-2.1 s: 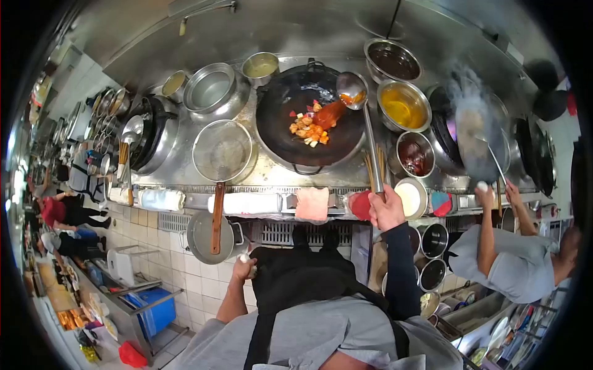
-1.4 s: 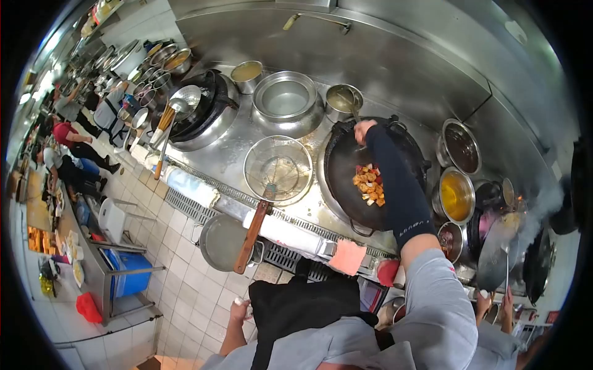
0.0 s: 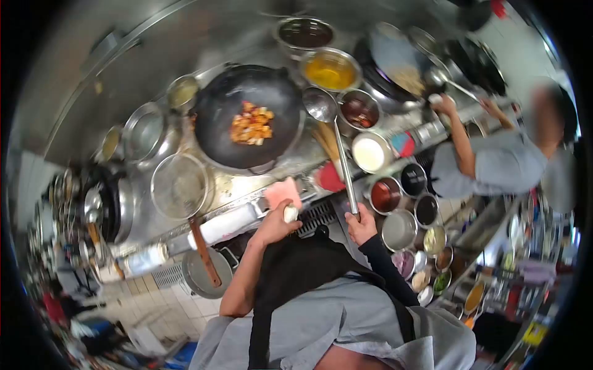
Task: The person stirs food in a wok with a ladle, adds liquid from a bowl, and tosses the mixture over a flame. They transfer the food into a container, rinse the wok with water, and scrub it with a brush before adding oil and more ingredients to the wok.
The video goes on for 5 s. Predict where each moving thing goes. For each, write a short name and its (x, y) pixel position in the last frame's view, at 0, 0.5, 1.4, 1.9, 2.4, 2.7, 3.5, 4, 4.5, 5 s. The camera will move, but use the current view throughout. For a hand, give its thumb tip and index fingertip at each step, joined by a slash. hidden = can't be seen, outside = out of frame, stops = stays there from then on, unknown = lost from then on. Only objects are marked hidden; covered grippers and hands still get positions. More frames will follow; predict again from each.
long steel ladle: (338, 141) (387, 183) (392, 184) (392, 185) (398, 185) (399, 182) (274, 113) (261, 139) (254, 144) (251, 133)
wadded white cloth: (291, 215) (373, 182) (374, 183) (375, 183) (348, 198) (283, 233) (249, 237) (258, 231) (254, 236) (248, 213)
left hand: (300, 225)/(291, 202) (370, 191)/(367, 175) (371, 191)/(366, 168) (372, 190)/(366, 169) (356, 210)/(346, 193) (295, 236)/(289, 227) (262, 236)/(255, 231) (266, 225)/(261, 224) (257, 226)/(260, 223) (243, 201)/(250, 200)
right hand: (346, 215)/(347, 205) (385, 237)/(390, 232) (398, 239)/(398, 239) (396, 239)/(395, 235) (411, 237)/(402, 235) (403, 239)/(395, 235) (326, 186)/(322, 179) (299, 171)/(302, 171) (291, 180)/(293, 177) (288, 173)/(291, 168)

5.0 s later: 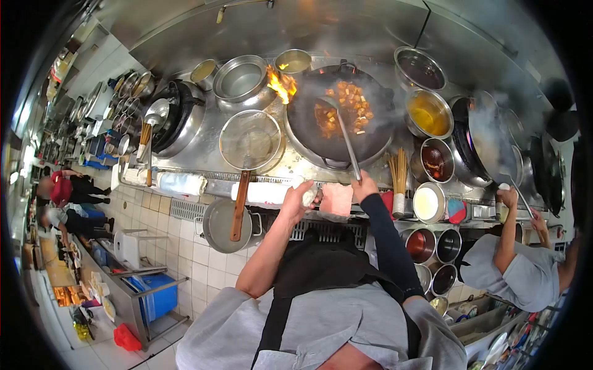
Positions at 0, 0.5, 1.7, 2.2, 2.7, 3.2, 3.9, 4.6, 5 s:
long steel ladle: (343, 129) (349, 130) (362, 158) (369, 153) (379, 157) (362, 147) (363, 130) (366, 166) (367, 149)
black wok: (340, 115) (341, 115) (342, 131) (344, 124) (344, 114) (344, 114) (344, 114) (344, 133) (341, 146)
wadded white cloth: (307, 193) (328, 166) (331, 170) (330, 171) (282, 192) (277, 195) (303, 185) (332, 170) (328, 207)
left hand: (308, 181)/(314, 184) (331, 153)/(333, 161) (335, 167)/(336, 169) (334, 167)/(336, 168) (281, 180)/(287, 183) (272, 185)/(281, 187) (300, 169)/(308, 176) (337, 166)/(339, 169) (334, 199)/(338, 200)
right hand: (356, 181)/(360, 178) (362, 181)/(365, 173) (394, 214)/(394, 191) (389, 212)/(395, 190) (386, 224)/(394, 211) (381, 199)/(383, 192) (376, 177)/(382, 174) (401, 218)/(401, 205) (388, 211)/(394, 189)

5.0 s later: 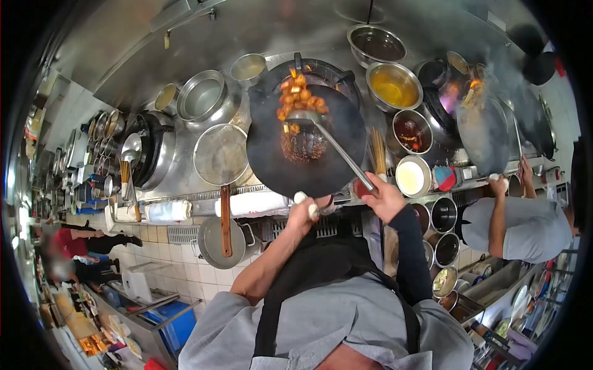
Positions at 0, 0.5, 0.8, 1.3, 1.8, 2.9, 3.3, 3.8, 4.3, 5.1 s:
long steel ladle: (330, 140) (328, 137) (328, 146) (339, 139) (339, 140) (352, 104) (312, 130) (313, 135) (322, 142) (322, 152)
black wok: (306, 142) (306, 145) (305, 123) (306, 110) (304, 109) (304, 109) (304, 109) (304, 109) (305, 112) (303, 127)
wadded white cloth: (308, 204) (308, 210) (302, 172) (301, 163) (287, 220) (286, 189) (295, 182) (292, 175) (304, 169) (295, 169)
left hand: (312, 196)/(316, 196) (315, 202)/(319, 201) (306, 165)/(309, 168) (305, 158)/(307, 161) (291, 210)/(295, 213) (284, 176)/(290, 179) (288, 167)/(298, 174) (283, 160)/(298, 167) (308, 163)/(308, 165) (300, 165)/(302, 167)
right hand: (365, 197)/(367, 174) (362, 197)/(365, 174) (362, 194)/(362, 174) (370, 196)/(373, 176) (349, 196)/(348, 188) (366, 158)/(366, 151) (343, 173)/(343, 169) (343, 178)/(344, 168) (356, 197)/(358, 176) (365, 204)/(360, 177)

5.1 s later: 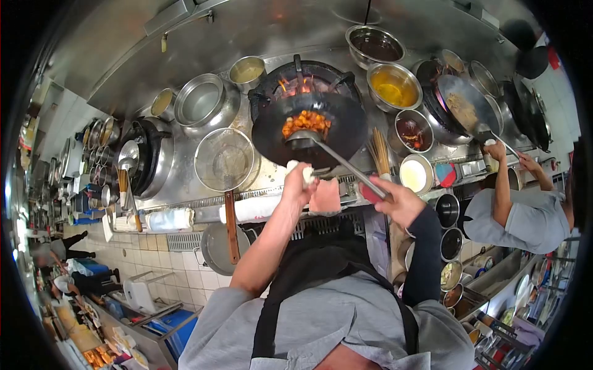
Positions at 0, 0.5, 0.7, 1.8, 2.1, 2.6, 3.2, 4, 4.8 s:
long steel ladle: (334, 154) (344, 144) (347, 151) (327, 133) (351, 155) (323, 191) (353, 305) outside outside
black wok: (309, 129) (307, 115) (305, 114) (301, 138) (298, 133) (306, 168) (336, 249) (342, 346) (332, 323)
wadded white cloth: (304, 172) (300, 169) (300, 165) (294, 200) (280, 171) (275, 220) (271, 286) (285, 334) (271, 323)
left hand: (309, 168)/(311, 170) (304, 165)/(306, 167) (305, 161)/(305, 162) (301, 193)/(303, 191) (286, 170)/(289, 171) (284, 218)/(284, 217) (278, 289)/(279, 287) (288, 339)/(287, 338) (275, 327)/(274, 327)
right hand: (378, 204)/(372, 178) (366, 205)/(374, 181) (360, 209)/(371, 190) (345, 205)/(348, 194) (349, 205)/(348, 206) (344, 223)/(333, 224) (334, 347)/(331, 337) outside outside

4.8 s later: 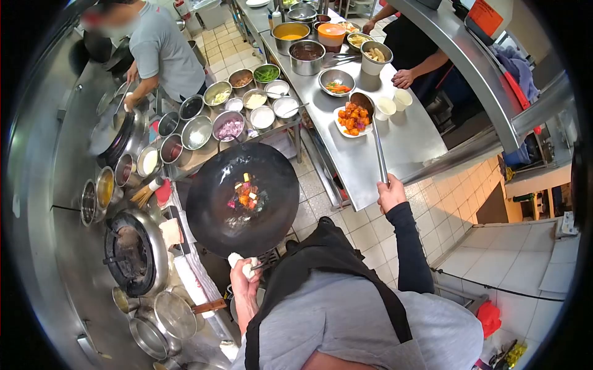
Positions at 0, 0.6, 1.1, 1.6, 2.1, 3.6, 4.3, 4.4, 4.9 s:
long steel ladle: (375, 131) (377, 134) (384, 134) (284, 180) (269, 174) (256, 217) (242, 208) (268, 177) (365, 139)
black wok: (243, 200) (258, 190) (266, 182) (263, 191) (237, 203) (234, 211) (212, 238) (194, 238) (130, 255)
wadded white cloth: (243, 265) (253, 255) (257, 246) (259, 253) (253, 261) (248, 262) (224, 294) (203, 294) (148, 275)
left hand: (246, 260)/(251, 260) (256, 250)/(259, 251) (262, 241)/(266, 242) (263, 248)/(267, 249) (256, 255)/(260, 254) (251, 256)/(254, 256) (222, 288)/(226, 288) (204, 287)/(208, 288) (141, 269)/(146, 268)
right hand: (381, 182)/(380, 181) (388, 195)/(389, 186) (388, 203)/(385, 193) (339, 217)/(335, 203) (323, 205)/(320, 195) (305, 240)/(304, 238) (320, 234)/(306, 233) (337, 225)/(324, 219) (369, 196)/(371, 192)

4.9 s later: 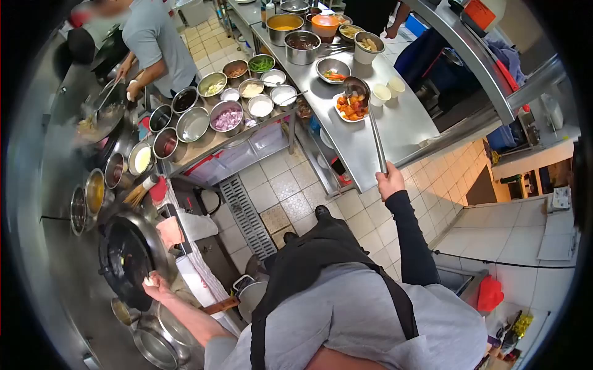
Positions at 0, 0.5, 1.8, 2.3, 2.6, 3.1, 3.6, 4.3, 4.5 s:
long steel ladle: (372, 120) (381, 116) (90, 180) (85, 178) (98, 219) (101, 168) (105, 168) (101, 165) (97, 171)
wadded white cloth: (150, 280) (151, 267) (202, 260) (192, 259) (160, 234) stops
left hand: (142, 275)/(146, 273) (143, 268)/(149, 262) (196, 250)/(199, 257) (190, 249)/(191, 257) (167, 229)/(159, 240) (162, 223)/(155, 234) (133, 253)/(131, 252) (139, 253)/(138, 253) (142, 246)/(138, 249)
right hand: (379, 174)/(380, 170) (381, 172)/(385, 163) (114, 178)/(115, 175) (106, 179)/(107, 178) (123, 205)/(123, 205) (124, 170)/(126, 170) (117, 160)/(119, 158) (112, 148)/(114, 155) (112, 158)/(115, 163)

